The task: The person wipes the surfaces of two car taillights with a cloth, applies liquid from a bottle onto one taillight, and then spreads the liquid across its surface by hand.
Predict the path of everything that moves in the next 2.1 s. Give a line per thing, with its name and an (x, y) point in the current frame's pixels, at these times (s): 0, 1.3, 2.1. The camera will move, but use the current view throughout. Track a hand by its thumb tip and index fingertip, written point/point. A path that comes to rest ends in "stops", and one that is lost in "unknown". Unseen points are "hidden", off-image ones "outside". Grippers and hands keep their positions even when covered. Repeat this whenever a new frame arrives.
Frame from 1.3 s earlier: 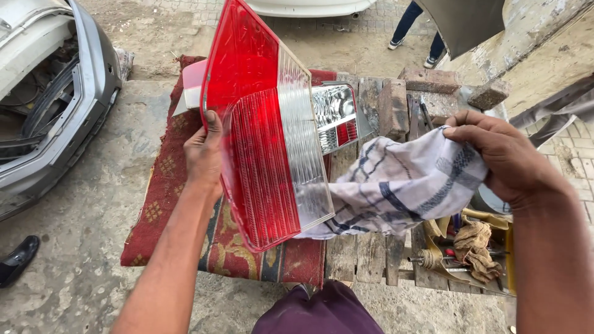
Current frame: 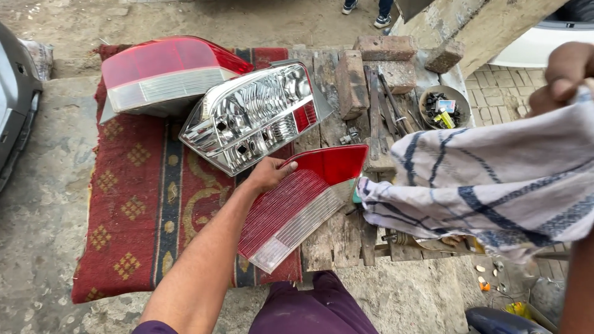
red and clear taillight lens cover: (297, 199) (329, 289) (329, 289)
white and blue checked cloth: (492, 186) (417, 217) (399, 242)
left hand: (297, 164)/(290, 179) (390, 187)/(375, 207) (373, 191)/(376, 189)
right hand: outside/(560, 96) (474, 149)/(472, 147) (437, 180)/(427, 152)

